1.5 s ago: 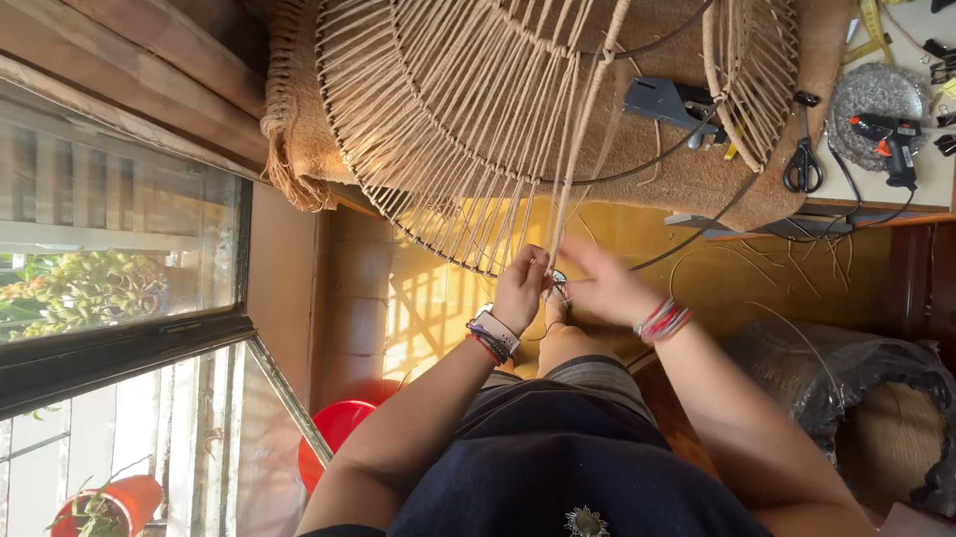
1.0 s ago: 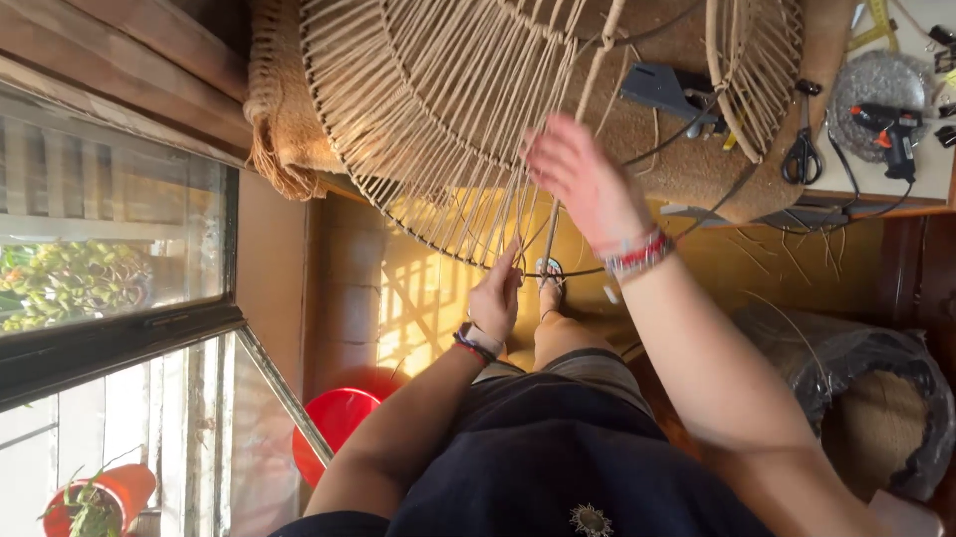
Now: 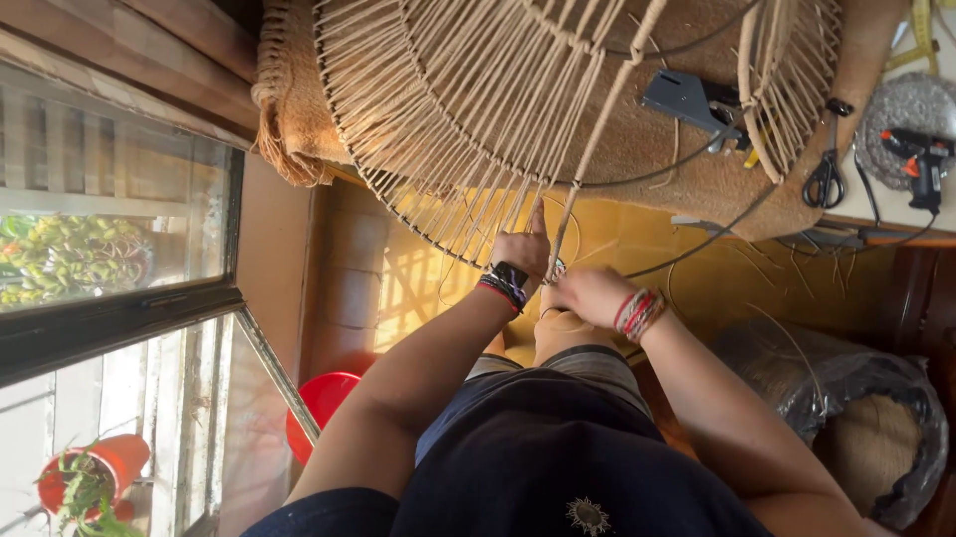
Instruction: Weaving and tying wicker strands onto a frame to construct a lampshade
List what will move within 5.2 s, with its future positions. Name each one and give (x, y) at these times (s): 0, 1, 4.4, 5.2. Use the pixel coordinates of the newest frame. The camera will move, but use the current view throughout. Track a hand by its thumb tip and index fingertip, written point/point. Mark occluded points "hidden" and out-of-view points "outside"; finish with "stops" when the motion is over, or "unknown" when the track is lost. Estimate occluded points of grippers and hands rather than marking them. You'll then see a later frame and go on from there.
long tan wicker strand: (569, 251) (559, 221) (683, 155) (543, 335)
left hand: (534, 251)/(536, 203) (527, 269)/(522, 231) (526, 291)/(509, 296) (545, 286)/(543, 315)
right hand: (551, 296)/(566, 303) (592, 194)/(563, 168) (690, 220)/(662, 239) (549, 354)/(559, 369)

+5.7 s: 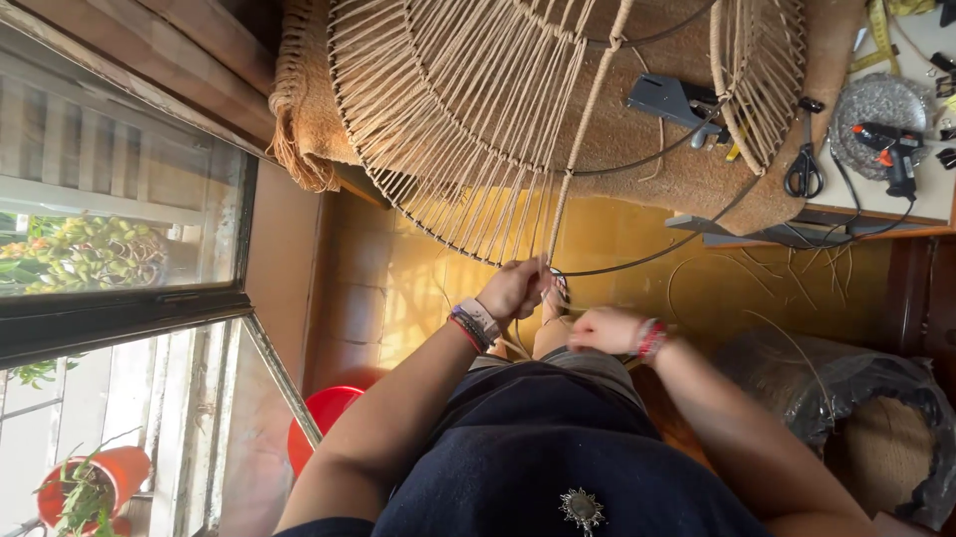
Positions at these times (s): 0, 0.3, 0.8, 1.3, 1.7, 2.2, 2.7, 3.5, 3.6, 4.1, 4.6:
long tan wicker strand: (560, 303) (681, 110) (622, 142) (602, 231) (549, 270) (592, 223) (560, 320) (522, 282) (524, 273) (541, 261) (515, 303)
left hand: (549, 261)/(558, 288) (523, 277)/(510, 281) (521, 276)/(510, 282) (532, 275)/(514, 282) (545, 267)/(542, 295) (555, 267)/(561, 288) (527, 281)/(527, 279) (511, 279)/(514, 283) (510, 272)/(509, 280) (523, 267)/(518, 262) (515, 307)/(523, 313)
right hand: (574, 325)/(569, 337) (665, 167)/(641, 171) (648, 183)/(629, 194) (637, 189)/(614, 181) (563, 289)/(559, 291) (577, 307)/(573, 302) (587, 305)/(581, 312) (541, 286)/(536, 282) (538, 269)/(530, 264) (530, 265)/(528, 264) (594, 371)/(582, 378)

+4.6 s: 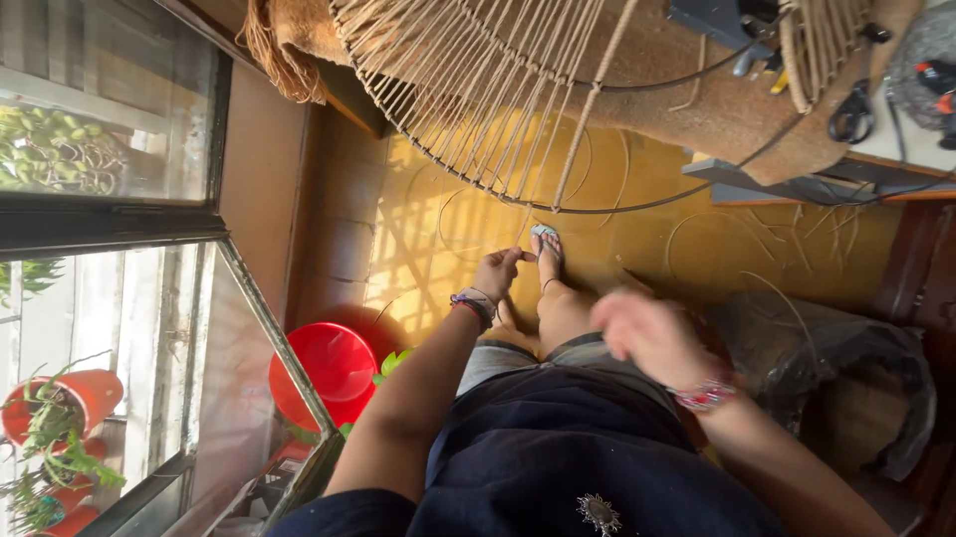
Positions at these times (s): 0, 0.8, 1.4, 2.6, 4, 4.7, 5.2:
long tan wicker strand: (523, 239) (534, 265) (545, 267) (548, 243) (583, 204) (538, 267) (528, 251)
left hand: (523, 243)/(531, 251) (536, 272)/(531, 278) (542, 277)/(549, 281) (540, 284)/(515, 290) (528, 279)/(510, 278) (536, 279)/(526, 278) (538, 271)/(519, 281)
right hand: (618, 315)/(602, 322) (579, 296)/(575, 318) (573, 303)/(571, 320) (580, 223)/(604, 251) (592, 239)/(571, 237) (574, 283)/(567, 283) (578, 258)/(559, 258)

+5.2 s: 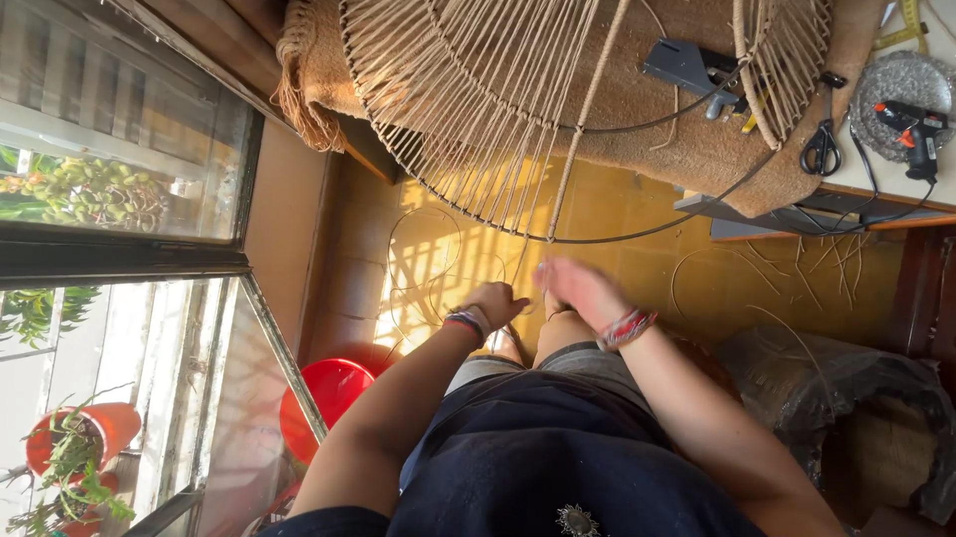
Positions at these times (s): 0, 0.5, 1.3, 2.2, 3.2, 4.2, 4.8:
long tan wicker strand: (518, 276) (538, 252) (549, 278) (531, 214) (569, 125) (553, 239) (556, 238)
left hand: (529, 296)/(513, 307) (517, 298)/(503, 300) (533, 295)/(518, 308) (526, 214)/(526, 226) (571, 109)/(561, 118) (557, 226)/(550, 243) (553, 248)/(536, 249)
right hand: (560, 278)/(545, 280) (570, 251)/(545, 249) (560, 282)/(546, 263) (548, 214)/(544, 226) (594, 108)/(574, 112) (575, 270)/(571, 274) (578, 264)/(567, 257)

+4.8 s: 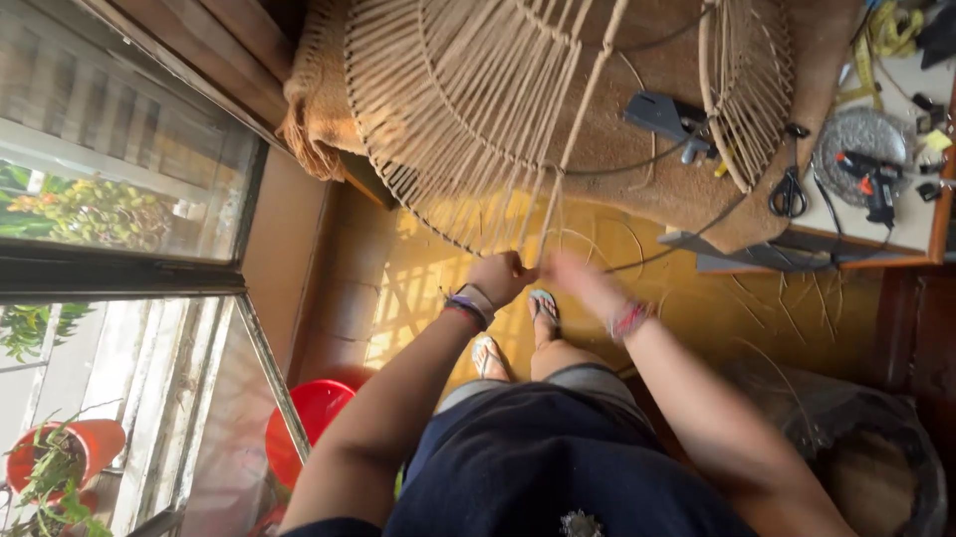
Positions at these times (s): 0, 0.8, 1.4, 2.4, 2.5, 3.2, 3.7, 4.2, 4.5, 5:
long tan wicker strand: (538, 265) (548, 275) (540, 279) (537, 277) (594, 266) (542, 300) (532, 284) (600, 213) (516, 259) (550, 184)
left hand: (536, 275)/(520, 275) (537, 271)/(541, 274) (536, 264)/(539, 275) (538, 287)/(518, 273) (527, 304)/(507, 272) (534, 264)/(541, 272) (528, 267)/(527, 273) (529, 277)/(518, 270) (507, 274)/(518, 236) (545, 242)/(544, 212)
right hand: (556, 291)/(547, 284) (590, 304)/(580, 312) (551, 316)/(548, 322) (559, 264)/(545, 255) (595, 218)/(572, 216) (550, 321)/(554, 333) (558, 298)/(542, 294) (569, 267)/(549, 264) (554, 310)/(546, 277) (580, 145)/(574, 149)

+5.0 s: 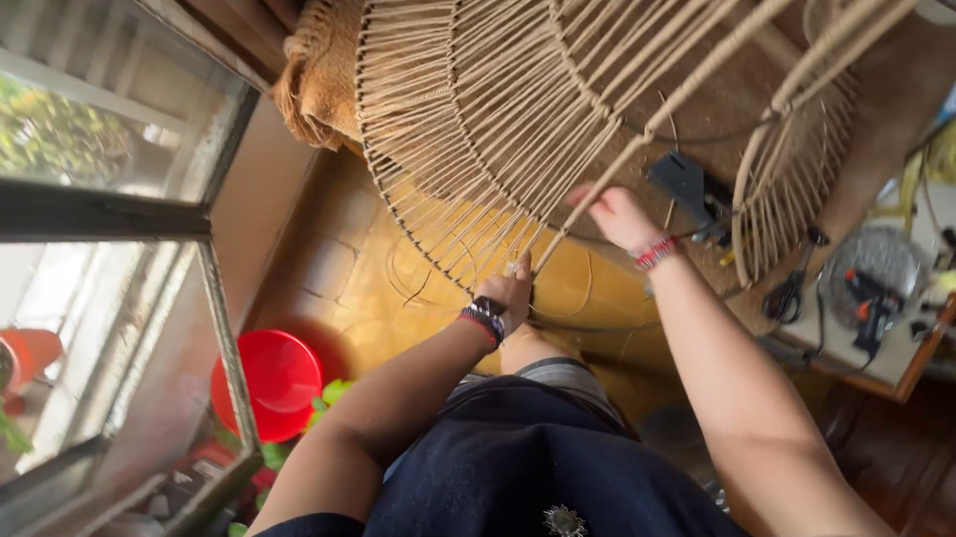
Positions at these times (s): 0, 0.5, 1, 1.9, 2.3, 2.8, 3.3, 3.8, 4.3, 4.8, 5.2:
long tan wicker strand: (545, 231) (545, 213) (635, 98) (636, 244) (608, 253) (590, 268) (535, 296) (533, 306) (530, 305) (531, 316) (540, 303)
left hand: (525, 288)/(531, 257) (518, 281)/(514, 276) (647, 95)/(638, 87) (543, 281)/(536, 288) (553, 290)/(542, 287) (547, 298)/(548, 303) (548, 275)/(544, 293) (541, 287)/(552, 303) (542, 272)/(557, 287) (539, 282)/(545, 298) (533, 291)/(530, 293)
right hand: (588, 203)/(580, 204) (554, 145)/(538, 143) (614, 76)/(603, 78) (768, 164)/(712, 167) (551, 326)/(548, 336) (544, 357)/(550, 366) (534, 361)/(539, 372) (543, 358)/(545, 370) (518, 345)/(521, 363) (538, 366)/(549, 386) (559, 332)/(554, 345)

